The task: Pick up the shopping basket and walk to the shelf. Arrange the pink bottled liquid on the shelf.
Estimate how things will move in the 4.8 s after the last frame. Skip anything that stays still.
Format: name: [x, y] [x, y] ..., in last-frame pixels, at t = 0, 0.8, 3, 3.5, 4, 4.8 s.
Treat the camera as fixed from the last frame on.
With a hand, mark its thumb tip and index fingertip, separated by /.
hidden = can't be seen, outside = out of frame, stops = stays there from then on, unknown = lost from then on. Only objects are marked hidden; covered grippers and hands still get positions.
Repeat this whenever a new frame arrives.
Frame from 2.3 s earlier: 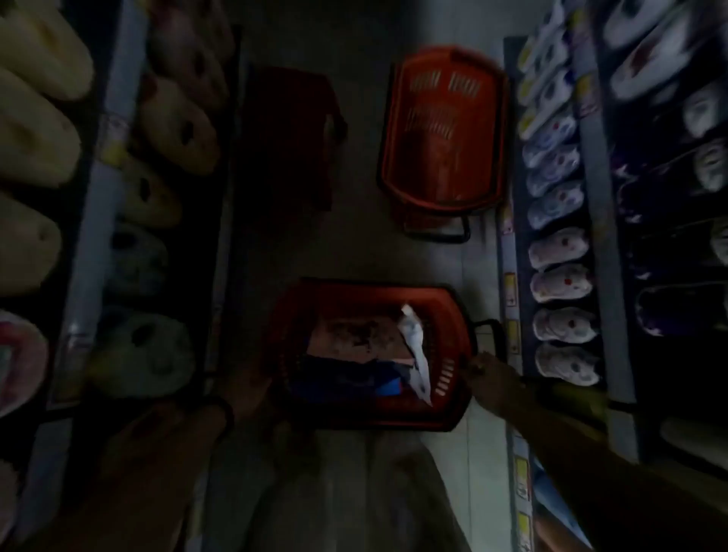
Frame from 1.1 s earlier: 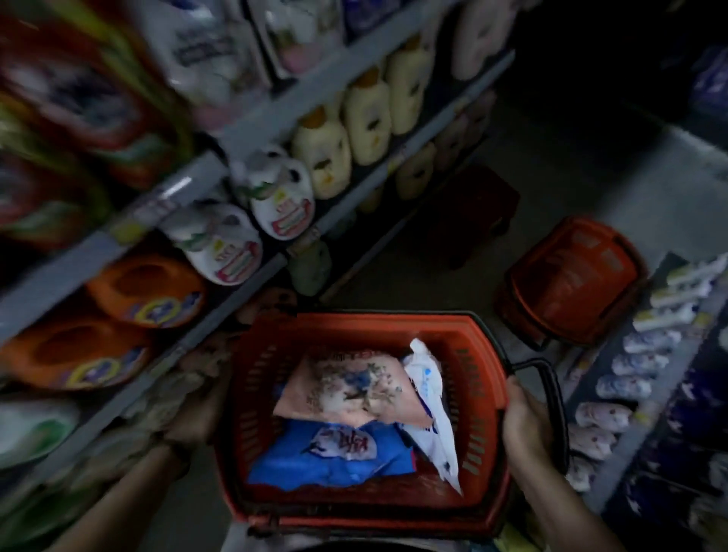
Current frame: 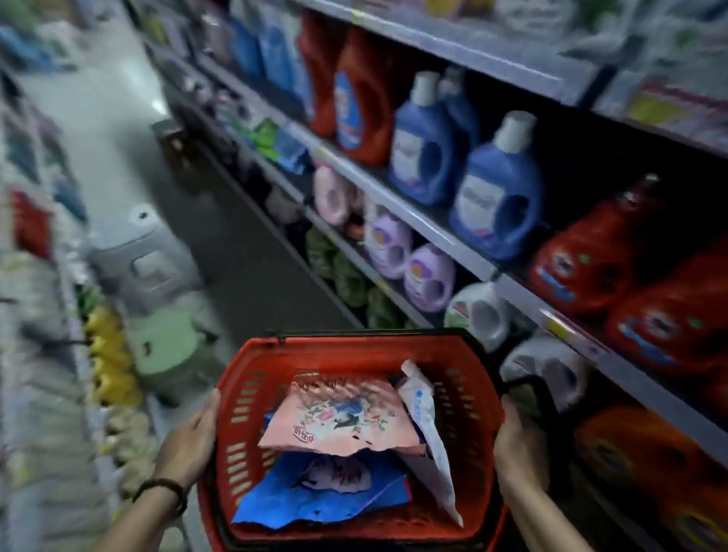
red shopping basket: [355, 438] [180, 282] [192, 130] [202, 167] [210, 198] [166, 162]
left hand: [212, 387]/[227, 414] [56, 288]/[80, 319] [178, 100]/[170, 113] unknown
right hand: [514, 399]/[499, 408] [282, 227]/[289, 243] unknown

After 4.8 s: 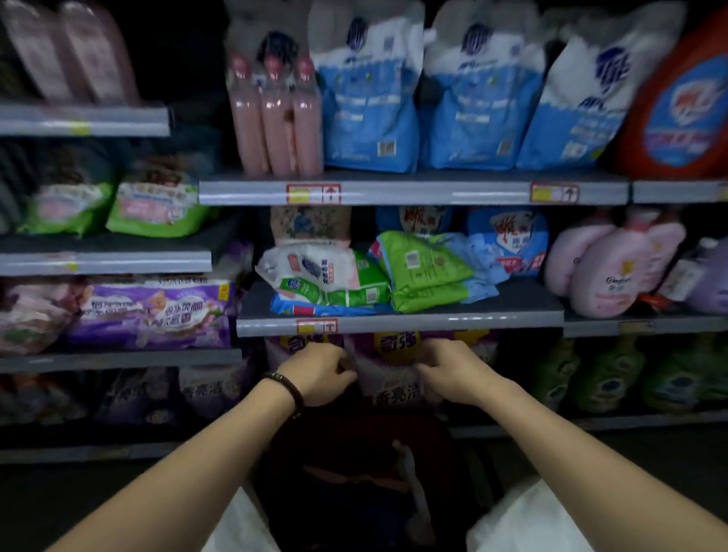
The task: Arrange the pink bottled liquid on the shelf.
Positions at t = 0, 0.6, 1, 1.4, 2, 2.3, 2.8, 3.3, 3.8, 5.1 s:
pink liquid bottle: [247, 123] [247, 123] [247, 123] [251, 128] [229, 136] [229, 133] [190, 50] [40, 21] [25, 44] [17, 42]
pink liquid bottle: [276, 123] [276, 123] [276, 123] [277, 127] [269, 131] [266, 132] [243, 62] [148, 33] [108, 44] [81, 43]
left hand: [355, 373]/[345, 381] [362, 209]/[356, 212] [288, 146]/[284, 134] [265, 128]/[235, 67] [223, 123]/[220, 92] [235, 120]/[219, 89] [193, 75]/[169, 5] [62, 33]/outside [34, 36]/outside [203, 126]/[197, 115]
right hand: [417, 369]/[420, 370] [402, 210]/[408, 206] [319, 141]/[323, 133] [268, 84]/[268, 56] [264, 85]/[259, 64] [253, 122]/[266, 51] [233, 67]/[245, 45] [145, 48]/outside [103, 45]/[117, 30] [202, 99]/[211, 89]

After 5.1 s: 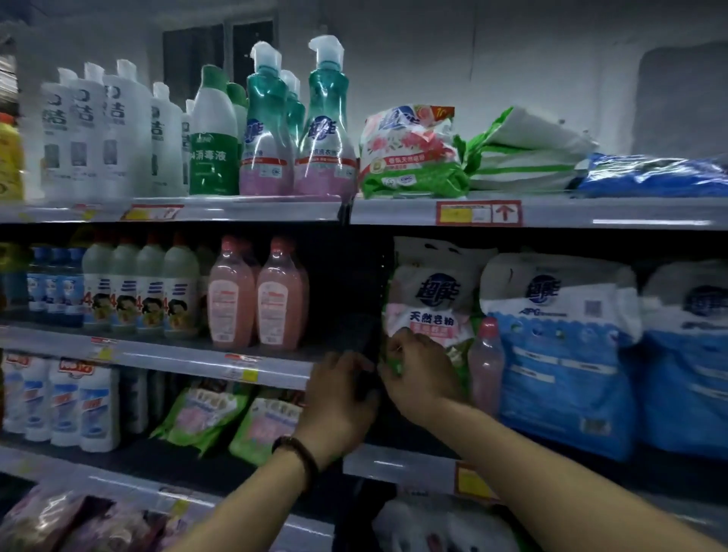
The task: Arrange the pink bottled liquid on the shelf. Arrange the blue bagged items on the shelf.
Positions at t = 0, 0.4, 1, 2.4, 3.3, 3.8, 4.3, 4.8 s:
pink liquid bottle: [486, 370] [489, 377] [472, 373] [326, 302] [333, 305] stops
blue and white detergent pouch: [560, 353] [560, 353] [560, 353] [560, 353] [554, 348] [543, 347] [642, 370] outside
left hand: [374, 391]/[370, 377] [482, 432]/[460, 401] [473, 393]/[472, 374] [344, 385]/[330, 371] [541, 418]/[501, 372] [543, 398]/[517, 374] [655, 451]/[614, 396] outside
right hand: [380, 362]/[390, 350] [488, 393]/[509, 371] [479, 390]/[480, 366] [329, 335]/[347, 318] [593, 360]/[631, 347] [587, 391]/[615, 369] outside outside

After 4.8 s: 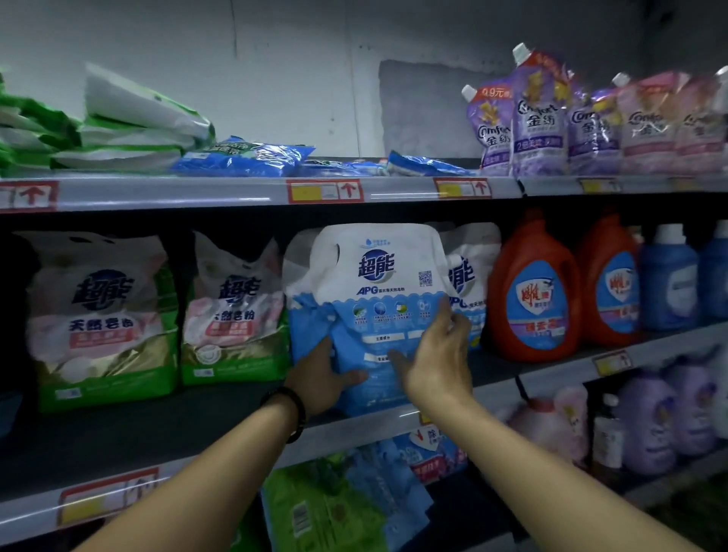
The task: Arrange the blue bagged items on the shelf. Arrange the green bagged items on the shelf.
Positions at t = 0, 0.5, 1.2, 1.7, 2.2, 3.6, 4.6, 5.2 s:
blue and white detergent pouch: [378, 316] [461, 303] [471, 303] [467, 297] stops
green and blue detergent bag: [330, 506] [330, 506] [330, 506] [330, 506] [329, 506] outside outside outside
left hand: [373, 369]/[353, 341] [449, 350]/[432, 336] [312, 429]/[309, 410] [266, 536]/[275, 517] outside/[315, 544] outside outside outside
right hand: [391, 352]/[442, 298] [454, 376]/[476, 313] [450, 375]/[473, 342] [349, 489]/[350, 513] [327, 538]/[335, 542] outside outside outside

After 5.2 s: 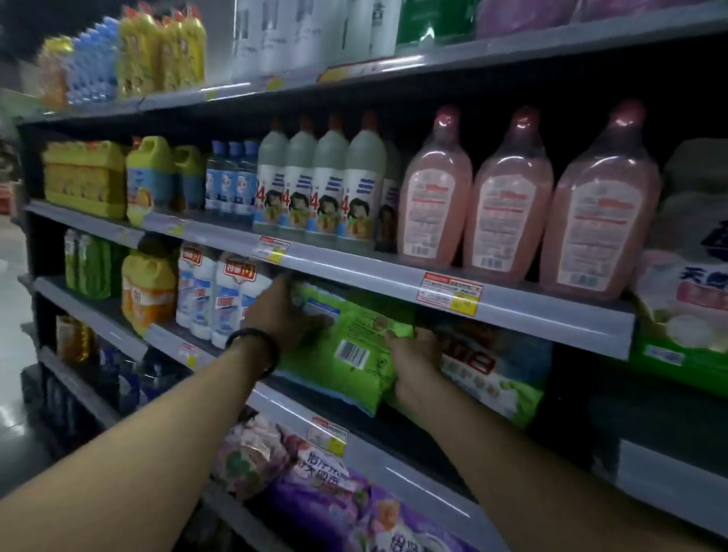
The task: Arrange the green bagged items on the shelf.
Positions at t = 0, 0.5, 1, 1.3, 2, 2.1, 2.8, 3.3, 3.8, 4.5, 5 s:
green and blue detergent bag: [341, 341] [335, 354] [330, 349] stops
left hand: [328, 319]/[303, 287] [346, 357]/[340, 333] [346, 355]/[331, 329] [370, 428]/[358, 391] outside outside outside outside unknown
right hand: [381, 338]/[383, 327] [376, 361]/[378, 353] [368, 391]/[375, 374] [427, 425]/[431, 403] outside outside outside outside unknown

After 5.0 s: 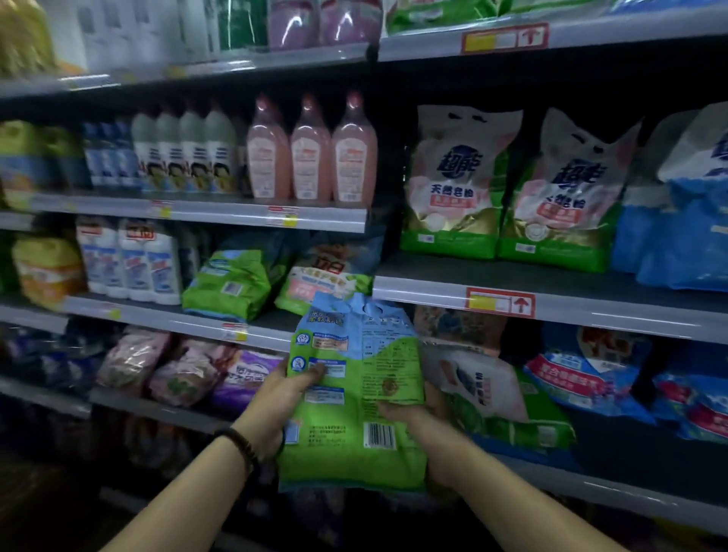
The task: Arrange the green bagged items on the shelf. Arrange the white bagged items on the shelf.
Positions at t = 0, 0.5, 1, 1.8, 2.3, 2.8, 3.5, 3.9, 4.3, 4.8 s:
green and blue detergent bag: [353, 393] [308, 305] [308, 285] stops
white and green soap powder bag: [489, 396] [489, 396] [489, 396] [489, 396] [489, 396] [473, 394] [510, 394] [557, 472] [537, 456] [604, 351]
left hand: [330, 367]/[319, 361] [287, 308]/[286, 278] [310, 287]/[292, 266] [338, 359]/[326, 326] [470, 448]/[476, 390] [464, 439]/[475, 405] [483, 364]/[510, 348] [556, 363]/[555, 352] [545, 326]/[576, 310] [540, 269]/[477, 290]
right hand: [374, 411]/[386, 393] [333, 303]/[350, 279] [337, 285]/[350, 263] [362, 379]/[363, 356] [496, 445]/[491, 405] [516, 481]/[514, 421] [606, 430]/[619, 416] [576, 452]/[551, 505] [599, 476]/[546, 488] [719, 404]/[685, 374]

